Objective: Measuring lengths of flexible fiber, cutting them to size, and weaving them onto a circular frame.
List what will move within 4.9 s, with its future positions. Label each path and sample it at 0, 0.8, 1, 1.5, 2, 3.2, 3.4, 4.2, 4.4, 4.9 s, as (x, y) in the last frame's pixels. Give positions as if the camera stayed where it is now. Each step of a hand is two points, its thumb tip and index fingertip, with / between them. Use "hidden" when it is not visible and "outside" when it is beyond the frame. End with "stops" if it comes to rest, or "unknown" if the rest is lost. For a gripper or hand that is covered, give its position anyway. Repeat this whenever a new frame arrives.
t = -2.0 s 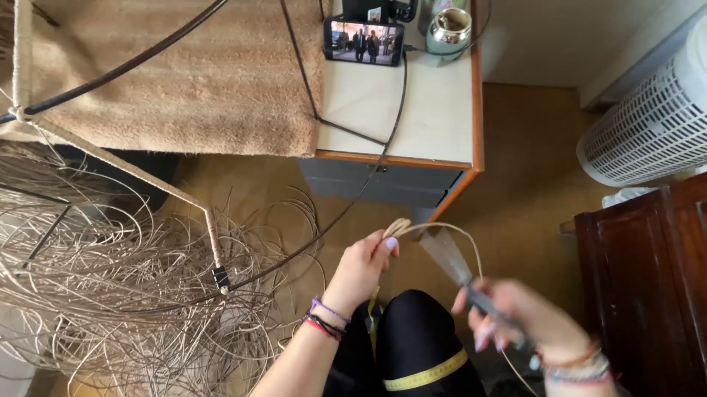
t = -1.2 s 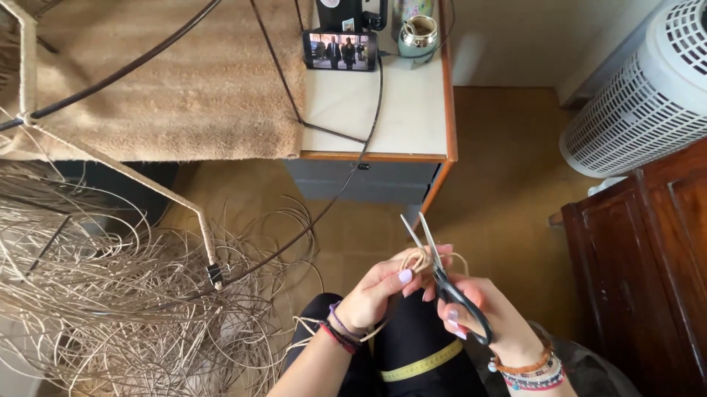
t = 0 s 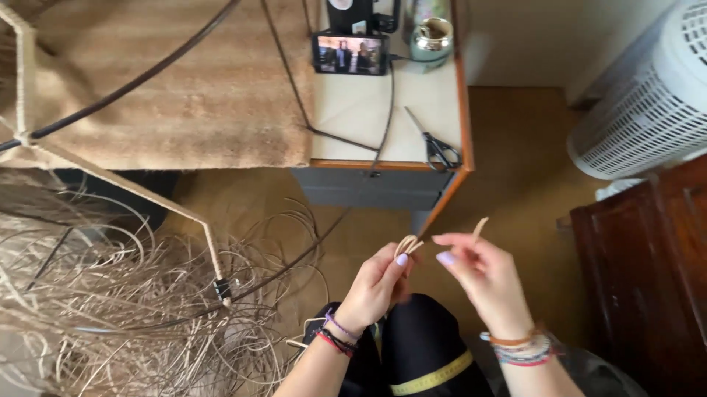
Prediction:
bunch of beige fiber strands: (409, 246) (427, 273) (437, 268) (429, 267) (428, 290) (462, 307) (441, 264) (431, 259) (443, 281) (428, 262)
left hand: (402, 258)/(416, 264) (425, 284)/(426, 278) (431, 274)/(440, 267) (438, 276)/(464, 254) (446, 311)/(470, 290) (454, 319)/(445, 314) (330, 287)/(338, 270) (309, 285)/(297, 287) (418, 315)/(414, 253) (293, 294)/(276, 296)
right hand: (443, 259)/(437, 244) (438, 274)/(443, 270) (488, 262)/(459, 258) (463, 301)/(461, 299) (445, 317)/(435, 314) (475, 313)/(466, 312) (553, 279)/(543, 272) (562, 270)/(557, 262) (498, 291)/(487, 287) (580, 278)/(576, 267)

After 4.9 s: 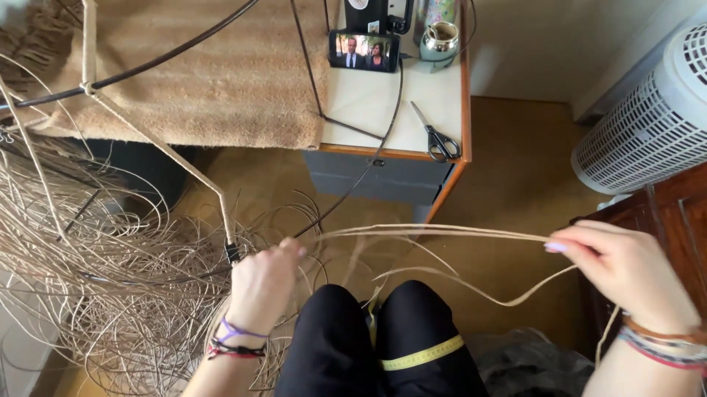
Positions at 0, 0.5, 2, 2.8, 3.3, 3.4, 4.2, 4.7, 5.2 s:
bunch of beige fiber strands: (425, 230) (447, 230) (436, 245) (428, 244) (448, 255) (455, 259) (424, 224) (451, 258) (430, 258)
left hand: (300, 255)/(285, 257) (337, 251)/(338, 239) (415, 252)/(412, 249) (372, 256)/(390, 245) (454, 293)/(446, 220) (444, 268)/(444, 258) (338, 248)/(334, 238) (425, 268)/(430, 243) (416, 276)/(409, 217)
right hand: (562, 249)/(559, 241) (566, 240)/(564, 231) (473, 246)/(457, 231) (470, 254)/(459, 247) (466, 262)/(459, 259) (475, 265)/(470, 260) (516, 245)/(513, 237) (477, 266)/(472, 258) (455, 272)/(447, 266)

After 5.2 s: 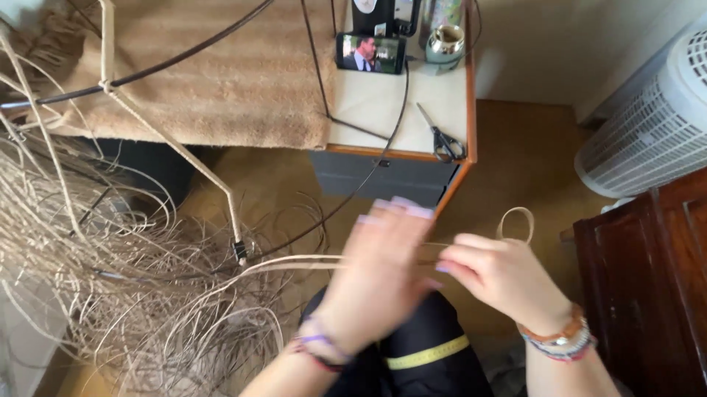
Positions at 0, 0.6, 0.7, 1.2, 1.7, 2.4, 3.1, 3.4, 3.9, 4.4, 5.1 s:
bunch of beige fiber strands: (431, 254) (416, 247) (438, 256) (409, 195) (426, 220) (431, 237) (410, 240) (379, 241) (374, 241) (424, 241) (405, 210)
left hand: (418, 272)/(410, 213) (358, 253)/(350, 214) (423, 270)/(418, 220) (322, 248)/(322, 226) (305, 235)/(306, 228) (340, 255)/(347, 245) (342, 260)/(346, 250) (267, 254)/(262, 255) (239, 252)/(242, 257) (426, 248)/(419, 239) (396, 223)/(400, 240)
right hand: (456, 267)/(448, 261) (493, 253)/(489, 247) (461, 260)/(455, 253) (518, 246)/(516, 238) (554, 244)/(547, 236) (515, 247)/(508, 243) (465, 248)/(464, 247) (495, 247)/(490, 247) (511, 246)/(506, 244) (434, 236)/(442, 240) (451, 160)/(454, 155)

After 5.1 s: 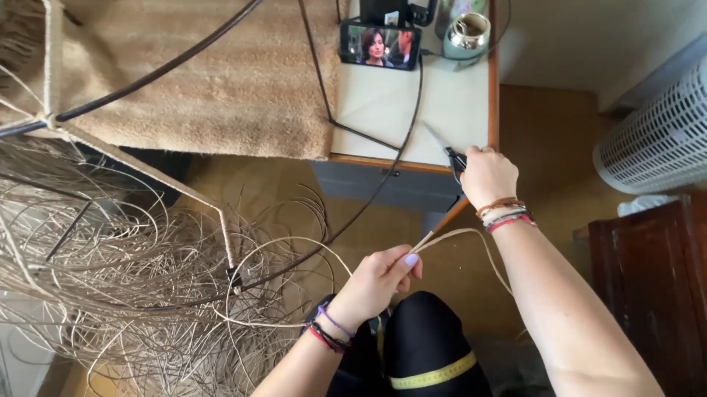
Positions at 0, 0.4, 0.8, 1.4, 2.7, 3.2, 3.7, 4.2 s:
black-handled scissors: (454, 158) (496, 329) (480, 308) (467, 296) (455, 150) stops
bunch of beige fiber strands: (421, 245) (430, 266) (450, 293) (441, 282) (389, 228) (432, 247) (442, 261) (437, 270)
left hand: (411, 261)/(415, 281) (419, 279)/(423, 302) (439, 308)/(437, 335) (433, 298)/(430, 326) (397, 246)/(420, 249) (435, 262)/(459, 248) (452, 281)/(475, 275) (439, 275)/(452, 277)
right hand: (470, 174)/(474, 168) (501, 348)/(478, 341) (472, 347)/(466, 322) (480, 326)/(451, 322) (453, 282)/(445, 277) (451, 298)/(443, 287) (455, 299)/(442, 284) (466, 302)/(455, 298)

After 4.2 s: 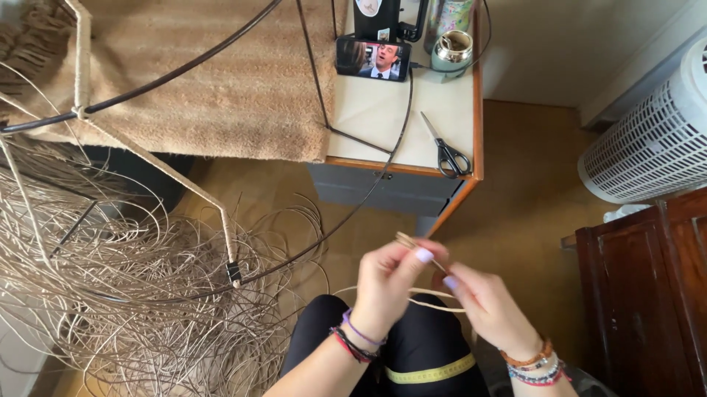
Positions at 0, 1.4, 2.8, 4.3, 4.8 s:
bunch of beige fiber strands: (424, 253) (448, 279) (455, 287) (460, 280) (457, 289)
left hand: (425, 254)/(437, 256) (368, 270)/(375, 259) (456, 300)/(455, 248) (409, 289)/(416, 280) (450, 307)/(451, 238)
right hand: (451, 284)/(442, 281) (528, 274)/(520, 263) (470, 287)/(475, 287) (509, 293)/(508, 287) (475, 288)/(477, 286)

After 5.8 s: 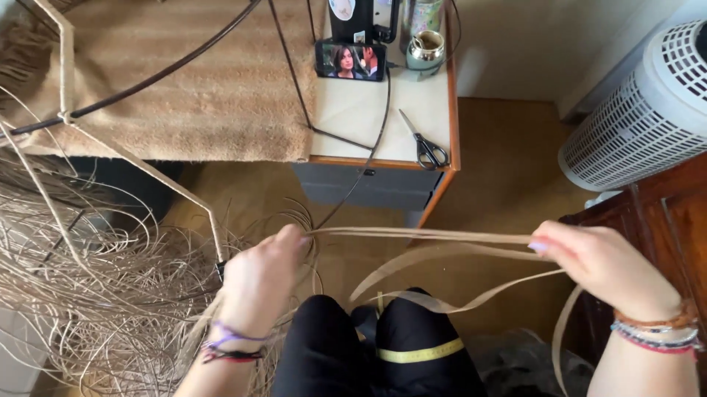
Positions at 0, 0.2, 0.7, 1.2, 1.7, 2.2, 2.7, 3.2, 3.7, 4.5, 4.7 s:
bunch of beige fiber strands: (420, 234) (406, 234) (407, 235) (433, 234) (454, 256) (441, 253) (418, 219) (438, 240) (440, 278) (405, 243) (402, 248)
left hand: (310, 255)/(305, 250) (327, 253)/(325, 232) (286, 247)/(277, 246) (356, 250)/(357, 237) (430, 268)/(430, 235) (393, 271)/(401, 211) (316, 262)/(305, 239) (329, 256)/(333, 246) (384, 286)/(381, 277) (306, 250)/(313, 242) (328, 255)/(326, 241)
right hand: (539, 251)/(540, 250) (494, 255)/(493, 249) (537, 248)/(537, 249) (511, 256)/(513, 253) (472, 273)/(468, 261) (477, 274)/(474, 267) (549, 254)/(544, 249) (550, 263)/(544, 258) (496, 286)/(487, 277) (500, 262)/(502, 259) (476, 264)/(479, 258)

